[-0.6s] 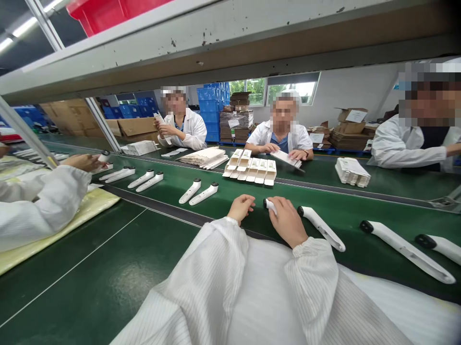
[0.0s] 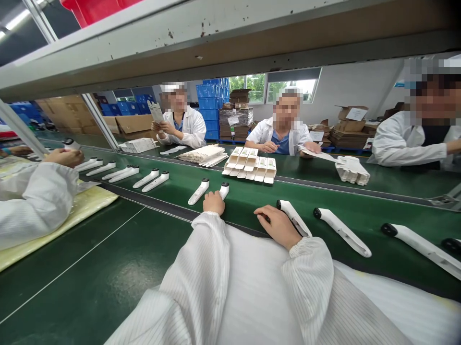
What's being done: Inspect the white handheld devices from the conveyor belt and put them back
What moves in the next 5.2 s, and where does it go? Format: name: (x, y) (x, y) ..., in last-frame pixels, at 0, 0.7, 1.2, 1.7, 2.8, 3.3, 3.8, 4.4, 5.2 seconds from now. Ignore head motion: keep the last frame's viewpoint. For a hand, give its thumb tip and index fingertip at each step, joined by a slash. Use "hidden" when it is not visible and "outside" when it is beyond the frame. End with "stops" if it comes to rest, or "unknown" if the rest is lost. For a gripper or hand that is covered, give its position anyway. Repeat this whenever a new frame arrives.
white handheld thermometer: (223, 194) (258, 200) (273, 201) (273, 202) (289, 221) (286, 203) (443, 251) stops
white handheld thermometer: (199, 192) (199, 192) (199, 192) (243, 196) (259, 183) (250, 202) (266, 206) (276, 215) (297, 219)
white handheld thermometer: (156, 182) (156, 182) (156, 182) (156, 182) (156, 182) (156, 182) (156, 182) (236, 198) (267, 205)
left hand: (223, 201)/(221, 194) (256, 190)/(266, 195) (238, 194)/(236, 186) (240, 196)/(244, 191) (277, 197)/(259, 181) (247, 190)/(262, 195) (262, 199)/(265, 196) (234, 197)/(237, 193) (258, 197)/(260, 196)
right hand: (260, 216)/(253, 216) (271, 199)/(269, 197) (268, 202)/(264, 199) (274, 198)/(266, 196) (288, 196)/(286, 218) (285, 208)/(287, 209) (267, 204)/(264, 201) (271, 205)/(270, 211) (266, 205)/(264, 201)

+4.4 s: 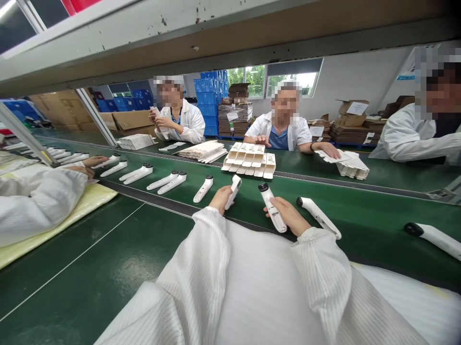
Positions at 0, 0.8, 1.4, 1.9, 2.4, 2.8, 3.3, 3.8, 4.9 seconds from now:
white handheld thermometer: (273, 208) (344, 221) (445, 239) stops
white handheld thermometer: (233, 192) (263, 197) (270, 203) (273, 196) (427, 240) stops
white handheld thermometer: (203, 189) (203, 189) (241, 191) (258, 195) (265, 199) (272, 204) (320, 215) (435, 240) (435, 240)
white handheld thermometer: (172, 183) (172, 183) (172, 183) (172, 183) (213, 187) (240, 191) (266, 197) (268, 202) (372, 232)
white handheld thermometer: (162, 180) (162, 180) (162, 180) (162, 180) (162, 180) (162, 180) (162, 180) (234, 188) (266, 198)
white handheld thermometer: hidden (151, 175) (151, 175) (151, 175) (151, 175) (151, 175) (151, 175) (151, 175) (207, 188)
left hand: (232, 192)/(235, 188) (256, 191)/(258, 190) (239, 193)/(243, 189) (259, 191)/(261, 192) (222, 192)/(218, 183) (237, 190)/(244, 188) (260, 191)/(261, 191) (231, 195)/(232, 189) (213, 195)/(208, 187)
right hand: (269, 199)/(268, 205) (264, 199)/(262, 195) (269, 195)/(266, 201) (269, 199)/(268, 193) (268, 194)/(265, 199) (269, 202)/(268, 204) (263, 198)/(262, 194) (269, 194)/(264, 199) (269, 195)/(265, 197)

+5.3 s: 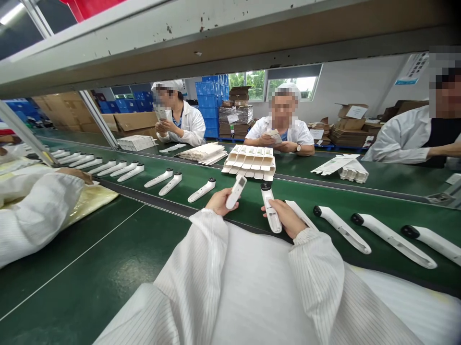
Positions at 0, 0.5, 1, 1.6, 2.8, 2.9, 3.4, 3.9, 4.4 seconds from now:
white handheld thermometer: (271, 207) (305, 217) (358, 232) stops
white handheld thermometer: (236, 191) (261, 197) (266, 204) (269, 203) (306, 217) stops
white handheld thermometer: (202, 190) (202, 190) (224, 191) (255, 200) (271, 208) (271, 204) (311, 215) (418, 244) (418, 244)
white handheld thermometer: (170, 184) (170, 184) (170, 184) (170, 184) (247, 194) (252, 195) (266, 199) (264, 204) (269, 202)
white handheld thermometer: (158, 178) (158, 178) (158, 178) (158, 178) (158, 178) (158, 178) (158, 178) (222, 188) (252, 196)
left hand: (232, 192)/(237, 189) (259, 195)/(260, 193) (225, 199)/(223, 189) (254, 192)/(262, 196) (243, 192)/(253, 191) (249, 190)/(259, 193) (252, 194)/(253, 193) (222, 195)/(219, 188) (251, 190)/(259, 194)
right hand: (268, 200)/(266, 205) (264, 201)/(264, 194) (269, 196)/(264, 200) (271, 204)/(269, 198) (268, 207)/(268, 206) (270, 209)/(270, 203) (264, 199)/(262, 198) (266, 198)/(261, 202) (271, 205)/(271, 200)

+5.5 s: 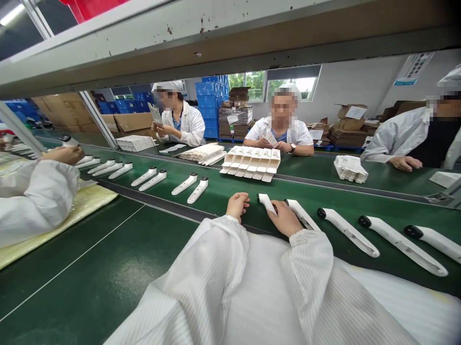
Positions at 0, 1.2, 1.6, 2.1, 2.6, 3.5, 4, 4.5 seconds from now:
white handheld thermometer: (268, 205) (311, 216) stops
white handheld thermometer: (198, 190) (253, 196) (263, 194) (267, 204) (275, 205) (429, 241) stops
white handheld thermometer: (184, 184) (184, 184) (184, 184) (221, 185) (245, 194) (267, 204) (272, 206) hidden
white handheld thermometer: (153, 180) (153, 180) (153, 180) (153, 180) (153, 180) (153, 180) (239, 192) (267, 194)
left hand: (248, 195)/(248, 195) (250, 191)/(261, 193) (261, 191)/(264, 194) (225, 192)/(221, 184) (241, 190)/(249, 190) (220, 190)/(215, 182) (235, 192)/(241, 189) (262, 193)/(262, 194)
right hand: (271, 211)/(270, 203) (269, 198)/(266, 197) (267, 197)/(266, 195) (269, 197)/(265, 202) (270, 201)/(270, 205) (268, 197)/(264, 203) (268, 199)/(265, 205) (266, 201)/(264, 196)

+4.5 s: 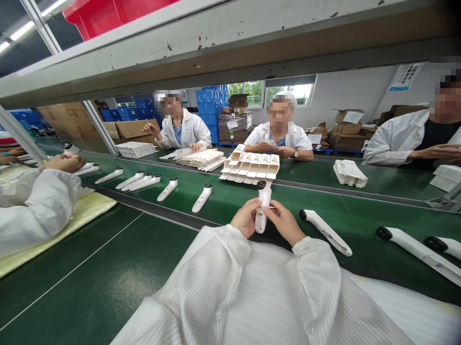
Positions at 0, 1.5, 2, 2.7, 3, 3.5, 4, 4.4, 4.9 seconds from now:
white handheld thermometer: (263, 205) hidden (410, 259) stops
white handheld thermometer: (202, 197) (264, 206) (268, 218) (419, 257) stops
white handheld thermometer: (167, 189) (167, 189) (167, 189) (204, 203) (222, 195) (254, 207) (263, 211) (272, 216) (280, 217)
left hand: (260, 201)/(261, 201) (261, 203)/(259, 199) (248, 200)/(249, 199) (225, 197)/(223, 190) (222, 203)/(220, 195) (252, 194)/(266, 202) (257, 202)/(258, 203) (260, 207)/(261, 211) (259, 207)/(261, 208)
right hand: (265, 208)/(263, 203) (263, 208)/(261, 202) (265, 207)/(263, 213) (260, 218)/(253, 218) (261, 217)/(255, 218) (269, 204)/(267, 204) (262, 209)/(261, 205) (271, 204)/(266, 207) (273, 207)/(273, 213)

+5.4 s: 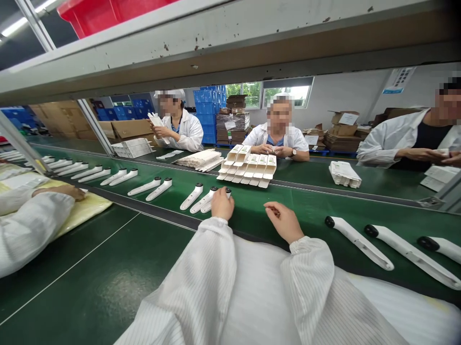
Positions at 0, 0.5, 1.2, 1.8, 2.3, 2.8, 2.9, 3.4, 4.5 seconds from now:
white handheld thermometer: (312, 228) (367, 246) stops
white handheld thermometer: (216, 199) (244, 203) (265, 210) (273, 218) (287, 220) (300, 221) stops
white handheld thermometer: (203, 200) (203, 200) (203, 200) (246, 207) (265, 210) (267, 216) (270, 217) hidden (311, 228)
white handheld thermometer: (192, 196) (192, 196) (192, 196) (192, 196) (192, 196) (246, 199) (245, 206) (263, 207) hidden
white handheld thermometer: (159, 189) (159, 189) (159, 189) (159, 189) (159, 189) (159, 189) (159, 189) (159, 189) (263, 208)
left hand: (232, 201)/(232, 193) (242, 197)/(251, 197) (257, 201)/(258, 200) (245, 201)/(252, 200) (260, 204)/(262, 200) (244, 206)/(244, 199) (245, 203)/(249, 199) (260, 201)/(261, 200) (261, 202)/(262, 200)

